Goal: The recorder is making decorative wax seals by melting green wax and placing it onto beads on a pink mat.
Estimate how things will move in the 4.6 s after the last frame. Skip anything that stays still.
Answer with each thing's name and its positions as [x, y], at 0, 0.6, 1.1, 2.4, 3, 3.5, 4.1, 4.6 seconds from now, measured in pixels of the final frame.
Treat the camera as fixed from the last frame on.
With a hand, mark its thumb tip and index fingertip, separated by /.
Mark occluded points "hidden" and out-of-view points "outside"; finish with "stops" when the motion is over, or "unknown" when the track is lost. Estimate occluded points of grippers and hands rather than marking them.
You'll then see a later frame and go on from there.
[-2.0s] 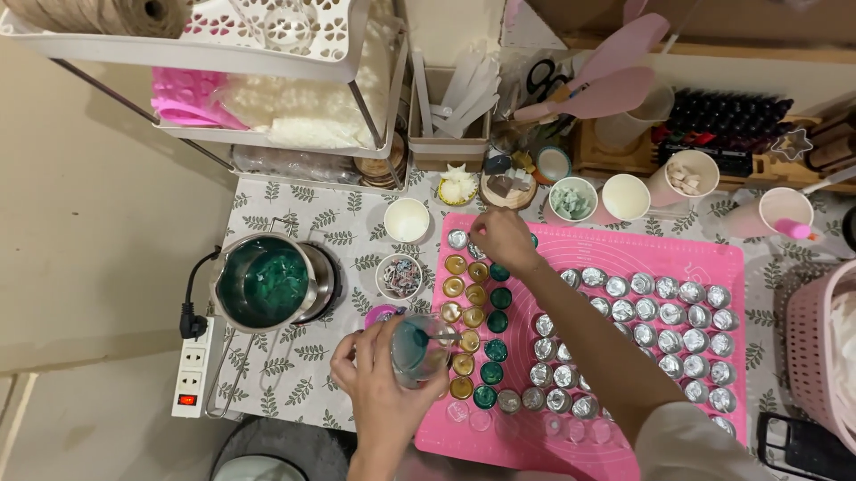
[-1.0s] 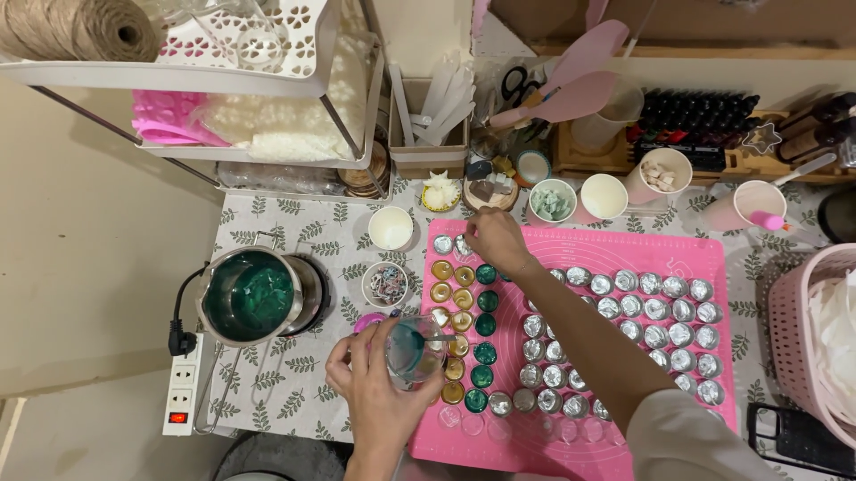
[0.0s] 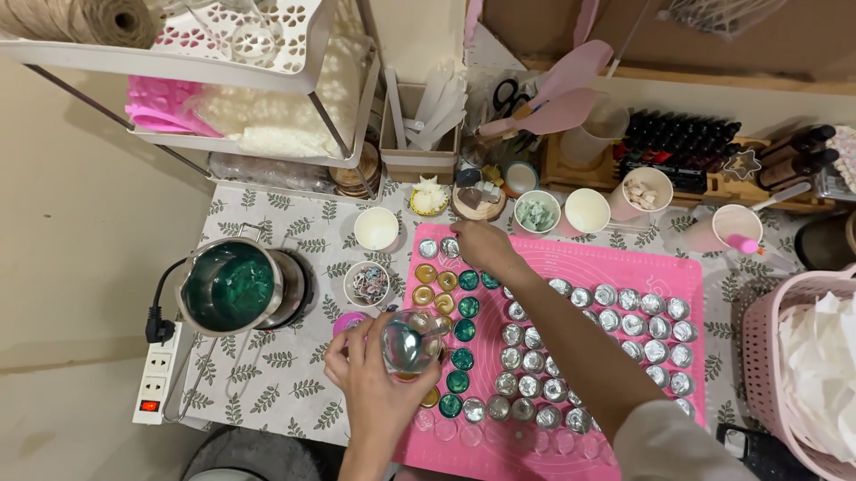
clear glass cup: [411, 343] [426, 331] [443, 322] [439, 307] [439, 307] [448, 304] [455, 297] [432, 295]
small metal spoon: [431, 335] [447, 321] [462, 302] [524, 259] [528, 260] [473, 295] [469, 296] [488, 257]
left hand: [434, 357]/[389, 316] [442, 350]/[403, 300] [451, 344]/[431, 290] [453, 329]/[424, 280] [456, 332]/[424, 281] [460, 325]/[428, 276] [466, 324]/[439, 269] [453, 321]/[411, 267]
right hand: [461, 234]/[451, 229] [461, 342]/[452, 307] [481, 299]/[465, 290] [567, 261]/[554, 258] [561, 273]/[554, 263] [500, 294]/[489, 286] [488, 288]/[475, 289] [533, 253]/[519, 251]

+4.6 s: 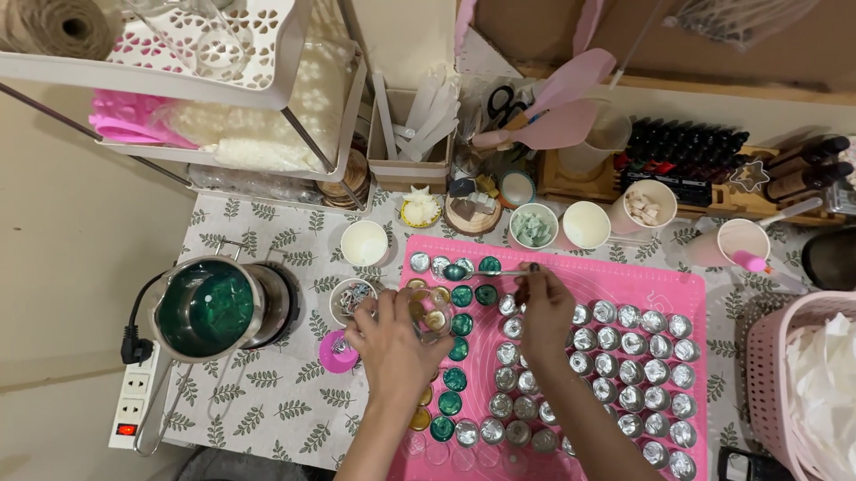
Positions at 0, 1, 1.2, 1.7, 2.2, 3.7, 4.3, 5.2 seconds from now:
clear glass cup: [427, 315] [441, 316] [455, 315] [457, 316] [431, 319] [453, 327] [432, 324] [424, 327]
small metal spoon: [487, 273] [488, 293] [473, 305] [472, 309] [500, 272] [469, 315] [495, 283] [497, 278]
left hand: [448, 343]/[405, 286] [456, 344]/[417, 284] [464, 341]/[437, 283] [464, 348]/[449, 286] [451, 345]/[417, 288] [459, 358]/[451, 296] [450, 357]/[414, 293] [440, 352]/[407, 296]
right hand: [533, 270]/[519, 267] [542, 292]/[528, 285] [496, 306]/[484, 296] [494, 303]/[480, 302] [549, 271]/[535, 267] [492, 312]/[480, 304] [542, 279]/[528, 274] [542, 283]/[531, 274]

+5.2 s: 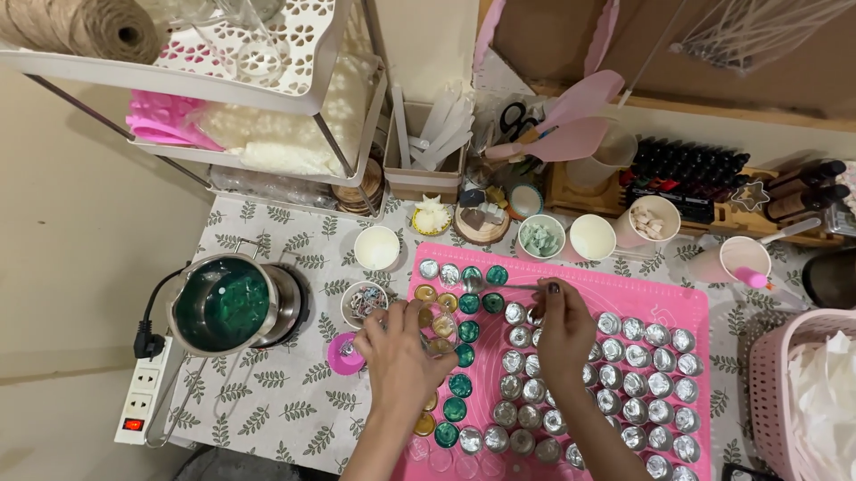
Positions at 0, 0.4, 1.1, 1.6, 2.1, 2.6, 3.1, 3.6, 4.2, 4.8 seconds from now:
clear glass cup: [433, 330] [457, 339] [447, 330] [439, 325] [442, 327] [446, 323] [455, 329] [431, 326] [430, 326] [436, 317]
small metal spoon: [506, 286] [460, 330] [472, 320] [508, 275] [494, 281] [471, 317] [466, 323] [475, 300] [474, 266] [468, 298]
left hand: [449, 356]/[418, 300] [464, 365]/[448, 301] [463, 357]/[434, 301] [456, 356]/[425, 299] [459, 357]/[426, 298] [458, 349]/[434, 295] [455, 363]/[446, 300] [447, 356]/[417, 295] [446, 355]/[411, 296] [449, 347]/[416, 290]
right hand: [550, 291]/[538, 282] [471, 330]/[462, 317] [501, 310]/[487, 309] [554, 272]/[541, 267] [524, 300]/[517, 284] [503, 321]/[491, 307] [482, 317]/[472, 310] [521, 292]/[506, 291] [506, 271]/[500, 262] [514, 287]/[501, 283]

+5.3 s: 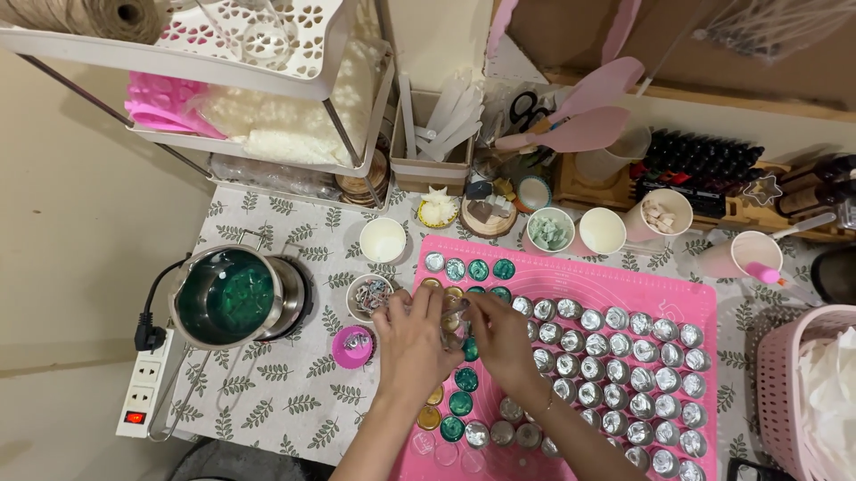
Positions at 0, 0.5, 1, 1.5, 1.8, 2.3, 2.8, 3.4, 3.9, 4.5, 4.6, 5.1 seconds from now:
clear glass cup: [451, 321] [437, 317] [433, 325] [436, 320] [452, 327] [455, 328] [433, 332] [434, 329] [453, 336] [442, 330] [438, 330] [434, 330]
small metal spoon: [457, 313] [473, 295] [482, 265] [477, 293] [458, 319] [470, 320] [496, 269] [488, 271] [458, 331] [469, 315] [476, 301] [487, 265]
left hand: [454, 358]/[441, 293] [452, 343]/[421, 286] [449, 353]/[411, 294] [448, 348]/[415, 291] [455, 363]/[440, 297] [460, 357]/[445, 297] [452, 358]/[418, 302] [450, 357]/[414, 300] [454, 361]/[445, 299] [449, 354]/[428, 300] [451, 360]/[421, 299] [446, 360]/[415, 302]
right hand: [471, 307]/[463, 296] [512, 282]/[496, 285] [518, 269]/[510, 261] [525, 288]/[515, 279] [470, 317]/[459, 301] [493, 309]/[480, 310] [541, 266]/[527, 264] [523, 283]/[517, 272] [468, 332]/[464, 312] [508, 300]/[493, 302] [520, 291]/[506, 291] [524, 268]/[516, 262]

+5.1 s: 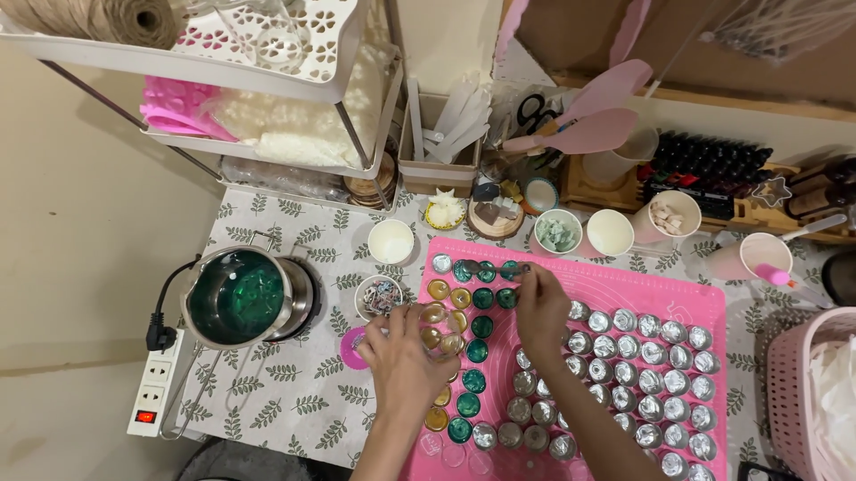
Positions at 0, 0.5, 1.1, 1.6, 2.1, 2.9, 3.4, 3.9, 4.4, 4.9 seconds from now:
clear glass cup: [440, 333] [435, 333] [453, 344] [461, 345] [447, 335] [439, 333] [442, 335] [442, 332] [456, 340] [456, 334]
small metal spoon: [492, 269] [493, 294] [457, 338] [469, 335] [479, 316] [478, 271] [478, 271] [500, 279] [461, 330] [465, 325]
left hand: [451, 363]/[421, 305] [449, 361]/[416, 304] [465, 370]/[441, 313] [460, 375]/[455, 314] [458, 362]/[440, 305] [450, 363]/[423, 303] [451, 363]/[424, 305] [455, 362]/[425, 304] [462, 372]/[443, 306] [458, 367]/[443, 305]
right hand: [529, 271]/[521, 266] [542, 291]/[528, 288] [467, 338]/[458, 325] [484, 332]/[477, 320] [519, 306]/[503, 307] [498, 282]/[493, 267] [495, 290]/[492, 272] [538, 296]/[529, 280] [476, 329]/[465, 312] [482, 316]/[474, 312]

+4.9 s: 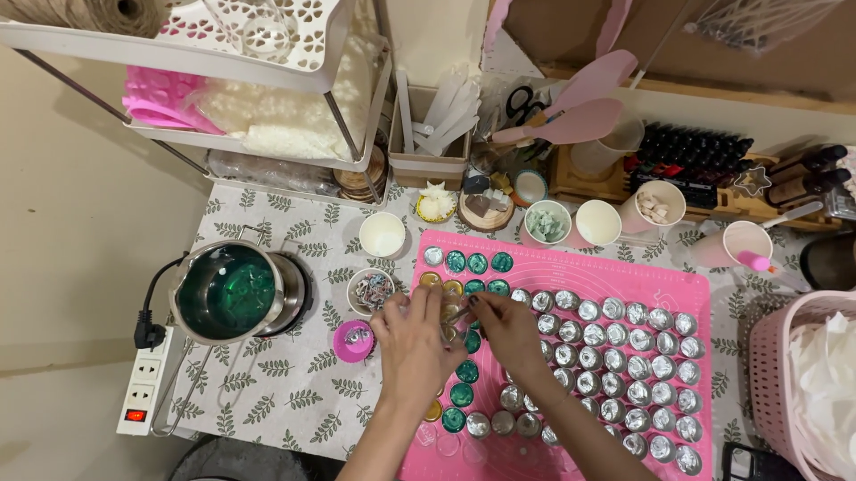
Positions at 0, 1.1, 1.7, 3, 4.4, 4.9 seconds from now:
clear glass cup: [451, 318] [439, 318] [447, 319] [437, 319] [459, 333] [446, 328]
small metal spoon: [460, 311] [481, 258] [472, 298] [483, 258] [465, 323] [478, 302]
left hand: [453, 350]/[437, 290] [456, 347]/[422, 288] [462, 350]/[433, 287] [455, 347]/[418, 290] [467, 360]/[445, 302] [457, 350]/[425, 300]
right hand: [477, 302]/[468, 299] [511, 262]/[505, 253] [517, 289]/[504, 279] [527, 249]/[514, 247] [479, 323]/[474, 308] [519, 289]/[502, 291]

